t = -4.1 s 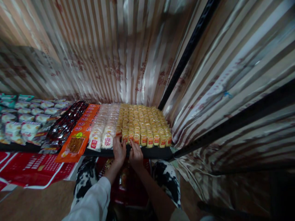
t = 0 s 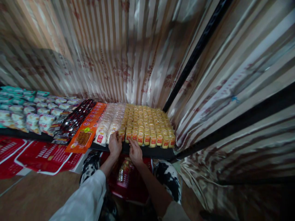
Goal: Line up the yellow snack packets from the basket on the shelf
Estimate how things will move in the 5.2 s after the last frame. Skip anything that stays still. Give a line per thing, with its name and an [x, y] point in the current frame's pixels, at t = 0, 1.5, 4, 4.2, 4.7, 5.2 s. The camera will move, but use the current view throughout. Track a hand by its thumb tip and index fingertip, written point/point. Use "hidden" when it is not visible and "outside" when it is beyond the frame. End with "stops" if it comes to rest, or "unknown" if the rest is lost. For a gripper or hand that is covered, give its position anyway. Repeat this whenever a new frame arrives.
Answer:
yellow snack packet: hidden hidden [128, 167] [134, 164] [156, 150] [161, 144]
left hand: [120, 136]/[117, 132] [123, 136]/[121, 131] [127, 169]/[127, 168] [135, 166]/[132, 163] [155, 153]/[154, 147] [159, 146]/[158, 141]

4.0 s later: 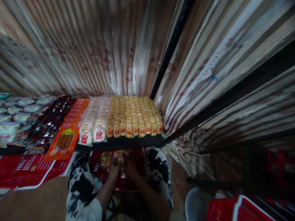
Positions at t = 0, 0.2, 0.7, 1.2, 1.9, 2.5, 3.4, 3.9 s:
yellow snack packet: [120, 160] [126, 156] [145, 139] [149, 133] [148, 133] [148, 130] stops
left hand: [120, 162]/[120, 161] [127, 158]/[124, 156] [144, 142]/[144, 137] [148, 135]/[147, 130] [147, 136]/[147, 130] [148, 140]/[149, 132] [149, 141]/[150, 134] [146, 141]/[146, 133]

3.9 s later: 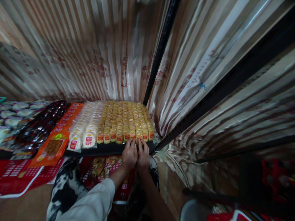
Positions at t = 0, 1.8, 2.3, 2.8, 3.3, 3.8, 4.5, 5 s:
yellow snack packet: hidden hidden hidden [117, 170] [121, 153] [126, 141] [126, 140] [127, 139]

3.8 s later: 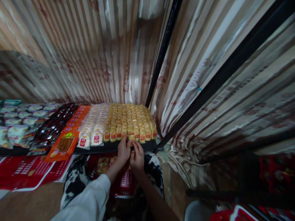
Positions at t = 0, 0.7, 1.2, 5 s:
left hand: [129, 141]/[129, 136] [129, 140]/[129, 135] [128, 143]/[129, 143] [117, 169]/[118, 167]
right hand: [134, 152]/[132, 141] [134, 148]/[132, 139] [132, 148]/[130, 140] [118, 161]/[119, 160]

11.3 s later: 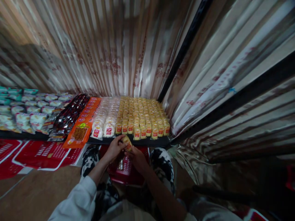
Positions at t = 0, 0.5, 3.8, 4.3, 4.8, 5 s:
yellow snack packet: [126, 143] [130, 133] stops
yellow snack packet: hidden hidden hidden [122, 157] [119, 142] [121, 133]
left hand: [127, 143]/[125, 136] [128, 133]/[130, 127] unknown
right hand: [132, 145]/[127, 146] [136, 140]/[133, 141] [124, 156]/[122, 157] [125, 159]/[122, 158] [126, 152]/[126, 151] [127, 147]/[126, 146]

